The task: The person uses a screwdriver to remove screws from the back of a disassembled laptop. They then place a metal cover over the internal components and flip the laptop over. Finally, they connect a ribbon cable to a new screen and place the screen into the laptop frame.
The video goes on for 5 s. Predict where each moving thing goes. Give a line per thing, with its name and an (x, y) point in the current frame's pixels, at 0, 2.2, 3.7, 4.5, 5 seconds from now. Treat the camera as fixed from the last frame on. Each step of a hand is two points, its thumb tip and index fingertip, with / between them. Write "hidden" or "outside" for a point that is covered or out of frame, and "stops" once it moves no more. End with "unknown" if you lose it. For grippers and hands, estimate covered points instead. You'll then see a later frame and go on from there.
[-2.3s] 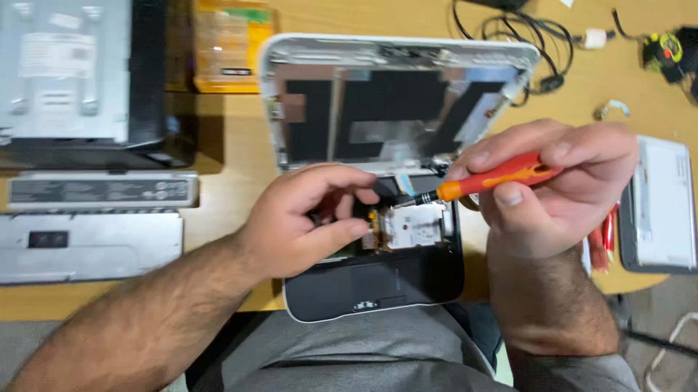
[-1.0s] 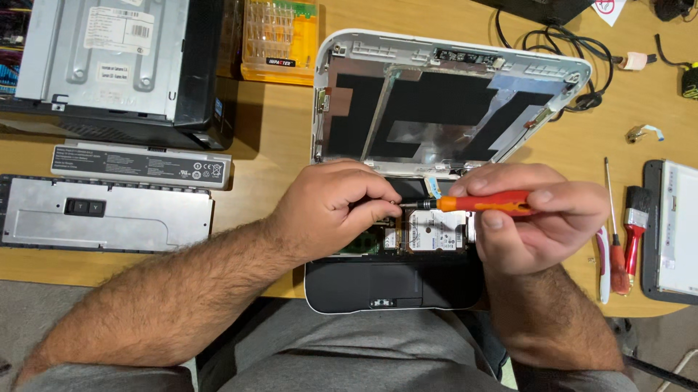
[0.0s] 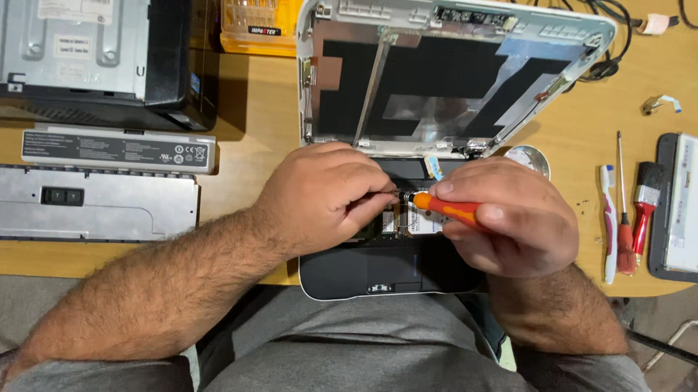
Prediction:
red and orange screwdriver: (453, 209) (394, 238) (396, 238) (398, 238) (398, 244)
left hand: (396, 196)/(385, 195) (297, 81)/(299, 87) (301, 81)/(298, 79) (302, 85)/(290, 67) (303, 86)/(290, 59)
right hand: (451, 226)/(483, 211) (390, 256)/(401, 242) (390, 263)/(408, 245) (392, 266)/(406, 244) (394, 259)/(412, 257)

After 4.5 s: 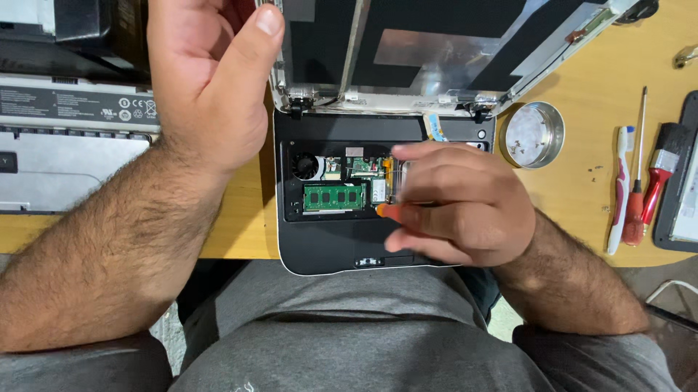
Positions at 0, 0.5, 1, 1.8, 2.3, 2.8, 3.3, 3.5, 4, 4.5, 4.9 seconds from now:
right hand: (385, 244)/(403, 220) (388, 237)/(409, 235) (390, 245)/(408, 216) (394, 239)/(409, 233) (379, 237)/(399, 236) (379, 248)/(399, 225) (395, 231)/(398, 218) (378, 238)/(392, 219) (395, 231)/(405, 222) (392, 232)/(404, 226) (393, 238)/(408, 230)

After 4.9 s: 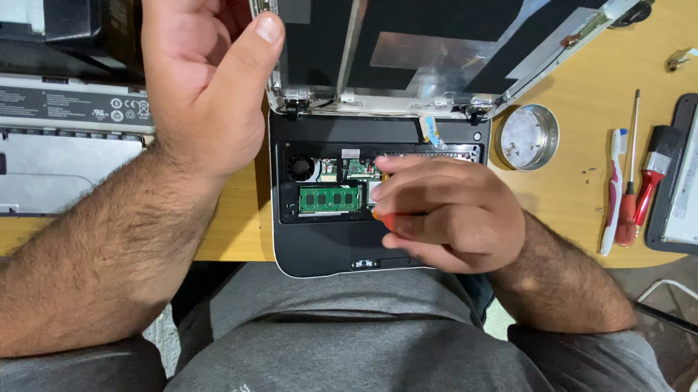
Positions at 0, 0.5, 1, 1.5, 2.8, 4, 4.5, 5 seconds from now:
red and orange screwdriver: (388, 220) (390, 211) (394, 202) (486, 184) (598, 98) (485, 135) (486, 153) (481, 172)
left hand: (267, 17)/outside (268, 15)/outside (268, 17)/outside (337, 167)/(333, 149) (348, 149)/(342, 133) (393, 189)/(399, 164) (387, 174)/(391, 171) (388, 176)/(387, 176)
right hand: (389, 241)/(404, 233) (382, 248)/(406, 211) (395, 222)/(409, 201) (506, 200)/(549, 171) (606, 86)/(634, 81) (534, 124)/(574, 96) (527, 154)/(581, 131) (501, 193)/(562, 170)

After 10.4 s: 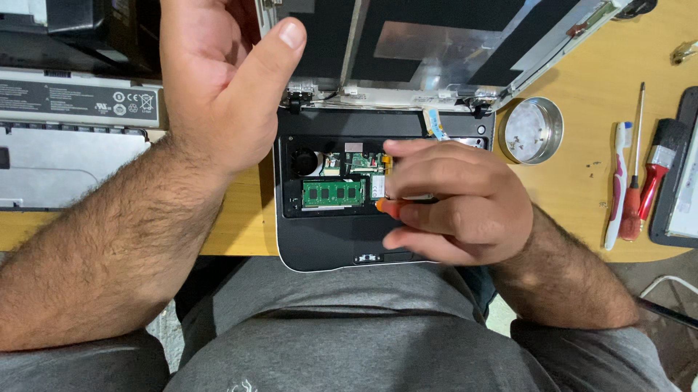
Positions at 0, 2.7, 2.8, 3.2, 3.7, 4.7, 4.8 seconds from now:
red and orange screwdriver: (390, 207) (391, 218) (395, 215) (444, 201) (517, 181) (561, 227) (523, 223)
small disassembled laptop: (385, 133) (385, 133) (385, 133) (385, 133) (393, 125) (379, 122) (376, 120)
right hand: (387, 242)/(404, 223) (387, 236)/(407, 226) (387, 229)/(408, 224) (452, 223)/(488, 200) (547, 190)/(585, 173) (524, 221)/(544, 207) (503, 221)/(501, 199)

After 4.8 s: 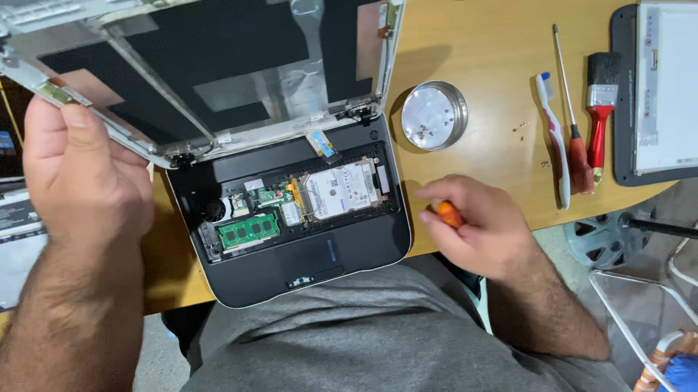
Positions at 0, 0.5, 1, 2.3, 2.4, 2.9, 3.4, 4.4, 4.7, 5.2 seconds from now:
red and orange screwdriver: (447, 213) (425, 218) (426, 215) (424, 200) (434, 201) (580, 109) (520, 90) (486, 89) (475, 94) (463, 158)
small disassembled laptop: (275, 155) (279, 157) (278, 167) (272, 170) (272, 170) (268, 161) (267, 153) (266, 153) (271, 150) (271, 150)
left hand: (75, 108)/(67, 67) (128, 146)/(134, 113) (125, 150)/(122, 130) (110, 150)/(106, 134) (116, 150)/(108, 131) (118, 146)/(130, 151) (109, 151)/(117, 166) (117, 148)/(101, 110) (175, 243)/(128, 217) (348, 214)/(354, 166)
right hand: (427, 216)/(420, 194) (398, 238)/(406, 198) (396, 244)/(406, 202) (409, 221)/(399, 199) (427, 210)/(405, 201) (601, 100)/(601, 74) (526, 87)/(538, 62) (483, 87)/(483, 66) (470, 92)/(470, 75) (506, 153)/(496, 125)

